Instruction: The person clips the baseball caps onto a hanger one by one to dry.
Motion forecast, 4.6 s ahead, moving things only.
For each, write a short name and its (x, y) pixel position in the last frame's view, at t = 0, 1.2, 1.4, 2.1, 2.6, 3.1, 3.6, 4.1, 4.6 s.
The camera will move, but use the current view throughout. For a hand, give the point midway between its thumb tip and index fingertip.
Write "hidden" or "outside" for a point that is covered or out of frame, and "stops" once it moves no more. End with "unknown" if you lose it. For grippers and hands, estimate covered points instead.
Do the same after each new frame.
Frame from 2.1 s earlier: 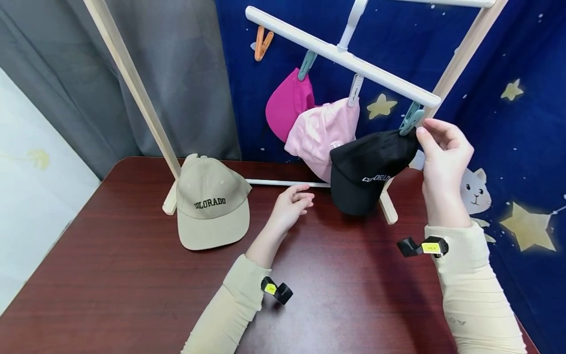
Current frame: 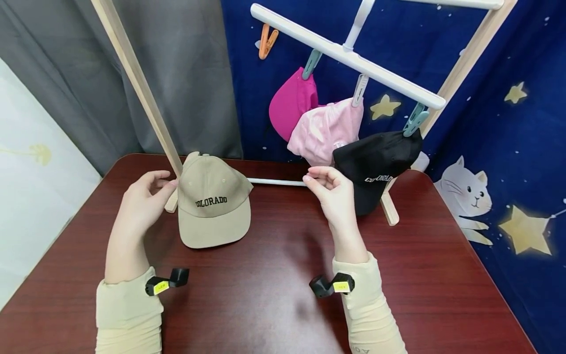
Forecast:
left hand: (165, 176) (156, 183) (162, 185) (177, 206) (180, 207) (182, 208) (184, 208) (185, 208) (189, 211)
right hand: (301, 174) (266, 189) (262, 192) (256, 199) (257, 200) (252, 203) stops

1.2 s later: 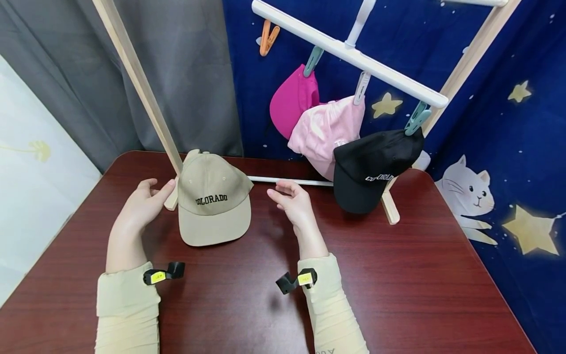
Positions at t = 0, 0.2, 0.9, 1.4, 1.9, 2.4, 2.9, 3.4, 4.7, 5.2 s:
beige Colorado baseball cap: (214, 198) (214, 198) (214, 198) (214, 198) (215, 199) (216, 199) (216, 199) (218, 197) (226, 191) (226, 188)
left hand: (156, 181) (162, 183) (177, 204) (180, 205) (182, 206) (184, 206) (185, 206) (189, 209) (192, 204) (194, 201)
right hand: (266, 187) (262, 190) (256, 197) (257, 199) (253, 201) (252, 202) (252, 203) stops

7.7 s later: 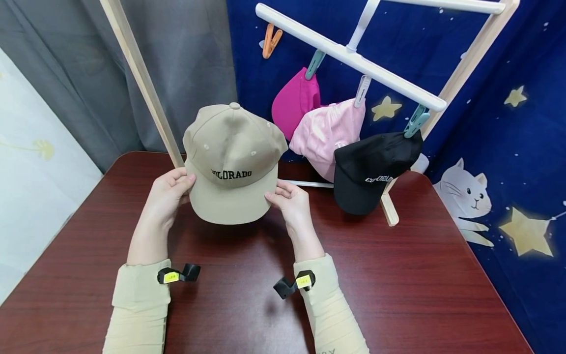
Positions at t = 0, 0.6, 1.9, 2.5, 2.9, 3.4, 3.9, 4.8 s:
beige Colorado baseball cap: (233, 165) (236, 164) (239, 147) (236, 142) stops
left hand: (192, 174) (194, 175) (198, 161) (195, 158) stops
right hand: (262, 187) (264, 186) (270, 174) (268, 167) (269, 161) (272, 139) (276, 105) (274, 65)

